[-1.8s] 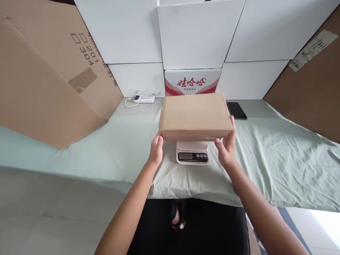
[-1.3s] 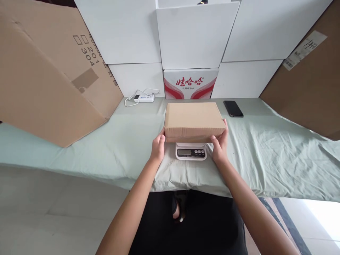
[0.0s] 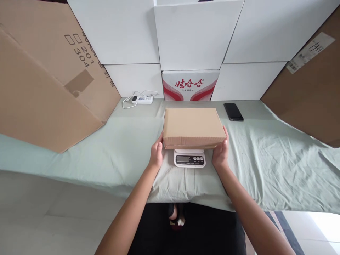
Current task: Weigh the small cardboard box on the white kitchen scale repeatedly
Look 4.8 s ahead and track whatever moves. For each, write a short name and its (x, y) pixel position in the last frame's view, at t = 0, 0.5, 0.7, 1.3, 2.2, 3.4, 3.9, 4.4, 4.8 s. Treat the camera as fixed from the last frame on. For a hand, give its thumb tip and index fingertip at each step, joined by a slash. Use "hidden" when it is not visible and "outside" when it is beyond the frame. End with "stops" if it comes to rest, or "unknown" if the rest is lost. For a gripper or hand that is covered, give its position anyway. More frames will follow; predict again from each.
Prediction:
small brown cardboard box: (193, 127) (194, 128) (193, 127) (193, 128) (200, 112) (191, 113) (191, 113) (192, 111) (196, 116)
left hand: (159, 141)/(170, 134) (160, 140)/(170, 136) (161, 141)/(171, 139) (160, 140)/(170, 137) (155, 128)/(166, 117) (163, 115)/(169, 114) (164, 115)/(172, 113) unknown
right hand: (225, 139)/(223, 126) (225, 139)/(218, 128) (223, 140)/(216, 130) (224, 138)/(214, 129) (226, 133)/(236, 107) unknown

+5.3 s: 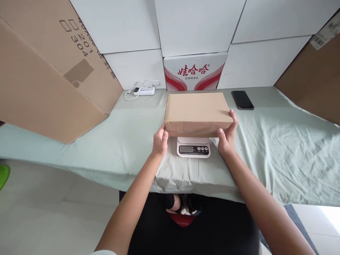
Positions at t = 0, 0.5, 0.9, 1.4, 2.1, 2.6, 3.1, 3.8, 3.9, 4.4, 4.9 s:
small brown cardboard box: (198, 115) (198, 114) (199, 114) (198, 116) (198, 114) (199, 91) (195, 100) stops
left hand: (166, 130)/(174, 121) (166, 128)/(173, 119) (166, 131)/(173, 121) (166, 131)/(173, 121) (162, 129)/(170, 119) (164, 102)/(171, 96) (171, 106)/(174, 104) (164, 105)/(167, 105) (160, 107)/(164, 111) (178, 112)/(177, 126) (174, 113)/(173, 123)
right hand: (217, 133)/(228, 111) (219, 132)/(227, 111) (222, 133)/(228, 112) (223, 132)/(227, 113) (230, 129)/(229, 109) (222, 104)/(230, 81) (212, 107)/(218, 93) (219, 106)/(227, 96) (223, 104)/(225, 101) (223, 101)/(217, 116) (224, 103)/(220, 113)

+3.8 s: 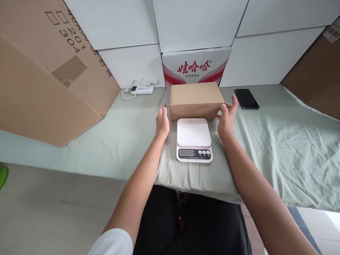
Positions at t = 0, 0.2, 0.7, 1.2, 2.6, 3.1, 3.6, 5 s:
small brown cardboard box: (196, 101) (196, 101) (196, 101) (196, 101) (207, 96) (204, 117) stops
left hand: (163, 105)/(166, 104) (158, 107)/(163, 111) (178, 113)/(177, 127) (174, 114)/(172, 124) (171, 113)/(176, 102) (170, 133)/(174, 119) (169, 133)/(173, 120) (165, 133)/(172, 122)
right hand: (222, 106)/(231, 94) (226, 104)/(228, 100) (227, 100)/(220, 117) (228, 102)/(223, 113) (227, 118)/(245, 92) (224, 136)/(241, 113) (224, 137)/(238, 115) (230, 137)/(239, 113)

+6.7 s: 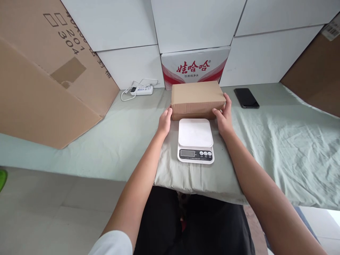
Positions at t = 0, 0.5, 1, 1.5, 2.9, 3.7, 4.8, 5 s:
left hand: (171, 105)/(176, 106) (156, 102)/(160, 100) (159, 103)/(164, 100) (166, 104)/(174, 103) (169, 106)/(175, 106) stops

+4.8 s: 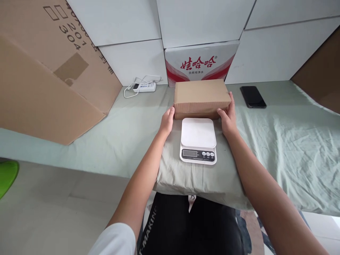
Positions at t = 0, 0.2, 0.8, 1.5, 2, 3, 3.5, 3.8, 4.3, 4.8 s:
small brown cardboard box: (201, 99) (202, 100) (199, 99) (202, 99) (207, 91) (209, 119) stops
left hand: (173, 105)/(179, 104) (173, 105)/(179, 104) (171, 103)/(178, 104) (173, 104)/(179, 104) (169, 109)/(178, 102) (166, 134)/(176, 122) (162, 134)/(166, 116) (163, 134)/(166, 116) (165, 135)/(171, 119) (166, 135)/(172, 120)
right hand: (216, 110)/(227, 91) (216, 110)/(228, 91) (213, 110)/(224, 92) (216, 110)/(228, 92) (225, 115)/(242, 88) (230, 140)/(246, 113) (242, 140)/(257, 113) (245, 138)/(256, 114) (243, 137)/(250, 114) (241, 138)/(247, 114)

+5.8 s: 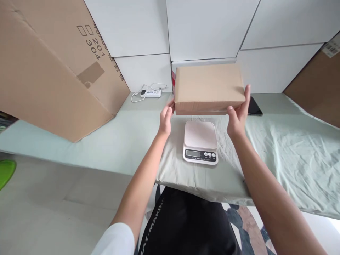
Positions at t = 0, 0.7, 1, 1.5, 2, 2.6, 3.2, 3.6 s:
small brown cardboard box: (209, 89) (204, 105) stops
left hand: (169, 105)/(177, 98) (177, 107)/(182, 106) (177, 108)/(181, 106) (162, 104)/(168, 102) (163, 104)/(169, 102) (164, 104)/(170, 103) (175, 106)/(182, 106) (176, 106)/(182, 105)
right hand: (227, 111)/(245, 83) (218, 113)/(229, 97) (218, 113)/(229, 96) (238, 110)/(248, 101) (237, 109)/(243, 102) (237, 109)/(237, 105) (218, 114)/(227, 99) (218, 114)/(228, 100)

